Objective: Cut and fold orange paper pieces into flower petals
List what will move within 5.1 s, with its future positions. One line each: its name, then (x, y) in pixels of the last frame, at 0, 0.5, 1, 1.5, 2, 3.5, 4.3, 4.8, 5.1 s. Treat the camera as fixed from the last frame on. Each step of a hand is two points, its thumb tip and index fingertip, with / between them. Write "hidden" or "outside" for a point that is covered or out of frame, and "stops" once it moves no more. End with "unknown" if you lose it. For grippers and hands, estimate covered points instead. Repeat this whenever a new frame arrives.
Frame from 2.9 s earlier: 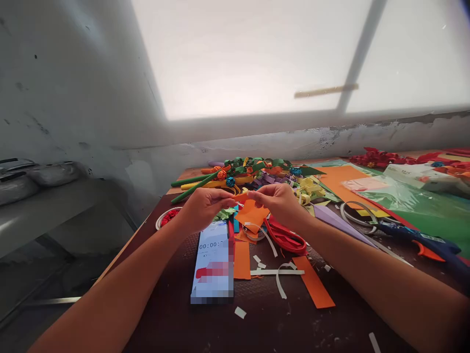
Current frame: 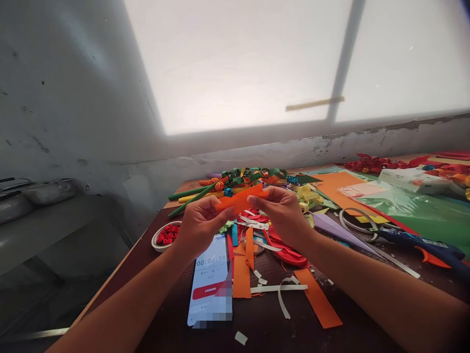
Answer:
orange paper piece: (239, 200) (239, 202) (242, 205) (240, 197) (238, 202) (238, 202) (242, 207) stops
left hand: (237, 210)/(224, 216) (240, 210)/(231, 193) (246, 213)/(241, 210) (237, 203)/(232, 202) (231, 200)/(235, 198) (239, 207)/(223, 185) (243, 209)/(241, 210) (244, 210)/(243, 210) (246, 218)/(245, 218)
right hand: (251, 199)/(256, 203) (251, 195)/(259, 181) (246, 203)/(251, 190) (249, 200)/(255, 186) (251, 197)/(248, 201) (245, 200)/(245, 191) (245, 205)/(247, 206) (245, 203)/(248, 207) (243, 207)/(248, 210)

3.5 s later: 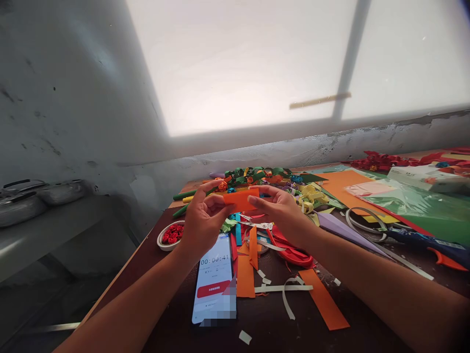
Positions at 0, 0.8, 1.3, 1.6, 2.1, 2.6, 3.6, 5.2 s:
orange paper piece: (241, 201) (245, 206) (246, 206) (245, 208) (240, 206) (242, 206) (230, 219) (205, 180)
red and yellow handled scissors: (283, 245) (283, 245) (283, 245) (283, 245) (283, 245) (283, 245) (283, 245) (288, 202)
left hand: (241, 205)/(226, 184) (245, 208)/(244, 209) (247, 208)/(245, 209) (249, 216)/(248, 217) (253, 212)/(253, 209) (255, 213)/(256, 211) (236, 200)/(237, 208) (211, 187)/(212, 191)
right hand: (248, 199)/(248, 190) (247, 204)/(250, 205) (248, 202)/(251, 206) (246, 206)/(250, 209) (246, 204)/(245, 206) (254, 193)/(250, 196) (239, 221)/(240, 226) (279, 217)/(286, 215)

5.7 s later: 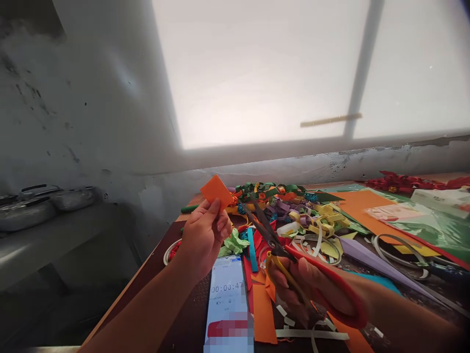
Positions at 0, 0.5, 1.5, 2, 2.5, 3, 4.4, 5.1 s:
orange paper piece: (217, 193) (223, 194) (245, 208) (249, 212) (243, 210) (271, 241) (280, 227) (279, 231)
red and yellow handled scissors: (284, 255) (281, 258) (287, 246) (289, 243) (293, 235) (309, 270) stops
orange paper rectangle with jagged edge: hidden hidden hidden hidden hidden (277, 273) (294, 299) (294, 299)
left hand: (224, 199)/(220, 216) (228, 200)/(227, 212) (246, 215)/(243, 232) (252, 220)/(247, 237) (248, 214)/(243, 226) (274, 249)/(255, 260) (276, 236)/(265, 231) (276, 233)/(255, 215)
right hand: (297, 262)/(291, 290) (296, 261)/(286, 293) (310, 239)/(292, 284) (310, 238)/(289, 282) (288, 250)/(303, 249) (285, 236)/(285, 235) (293, 239)/(300, 232) (295, 241)/(301, 234)

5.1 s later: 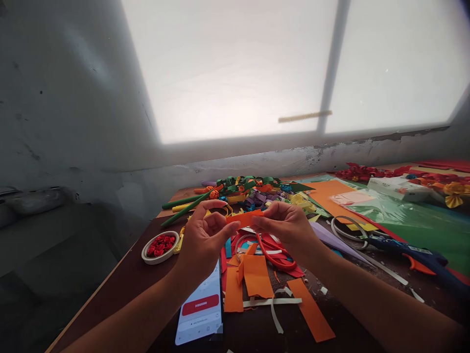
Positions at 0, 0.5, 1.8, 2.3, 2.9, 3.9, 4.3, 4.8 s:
orange paper piece: (245, 219) (241, 224) (242, 225) (243, 215) (242, 216) (239, 214) stops
left hand: (242, 221)/(226, 207) (249, 228)/(237, 210) (247, 232)/(238, 216) (247, 237)/(255, 236) (247, 235)/(247, 231) (252, 231)/(243, 230) (245, 224)/(228, 207) (245, 222)/(242, 230)
right hand: (255, 226)/(265, 220) (249, 225)/(252, 209) (253, 224)/(250, 218) (251, 223)/(252, 213) (250, 228)/(250, 214) stops

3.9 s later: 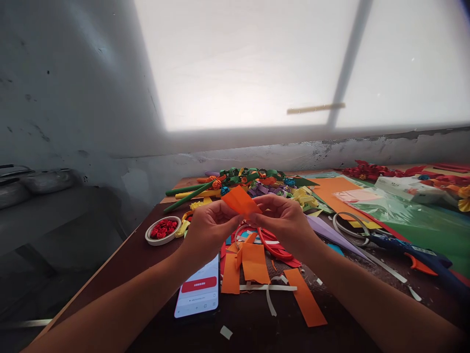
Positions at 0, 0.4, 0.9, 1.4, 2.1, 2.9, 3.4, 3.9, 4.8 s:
orange paper piece: (240, 202) (242, 200) (240, 199) (243, 201) (249, 204) (249, 202) (249, 203) (248, 206) (241, 213)
left hand: (252, 219)/(242, 218) (245, 212)/(229, 195) (245, 210)/(242, 218) (242, 212)/(243, 222) (245, 215)/(242, 230) (247, 214)/(248, 226) (246, 215)/(246, 229) (246, 221)/(244, 230) (236, 208)/(233, 202)
right hand: (249, 216)/(249, 205) (249, 220)/(249, 205) (248, 218)/(248, 202) (253, 225)/(243, 227) (247, 227)/(249, 224) (250, 221)/(262, 197) (248, 218)/(259, 192) (263, 199)/(269, 182) (247, 231)/(244, 232)

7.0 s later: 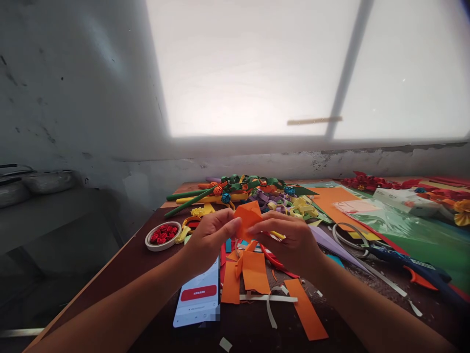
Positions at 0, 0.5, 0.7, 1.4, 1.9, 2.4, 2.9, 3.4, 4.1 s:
left hand: (244, 219)/(244, 233) (240, 216)/(236, 239) (239, 218)/(229, 241) (240, 219)/(236, 242) (247, 227)/(245, 243) (248, 226)/(249, 242) (248, 224)/(245, 248) (250, 224)/(242, 245) (249, 220)/(247, 240)
right hand: (255, 234)/(249, 238) (246, 239)/(244, 238) (245, 237)/(246, 237) (248, 236)/(250, 231) (250, 235)/(252, 237) (251, 239)/(250, 237) (251, 239)/(246, 238) (248, 235)/(246, 232) (247, 231)/(260, 219)

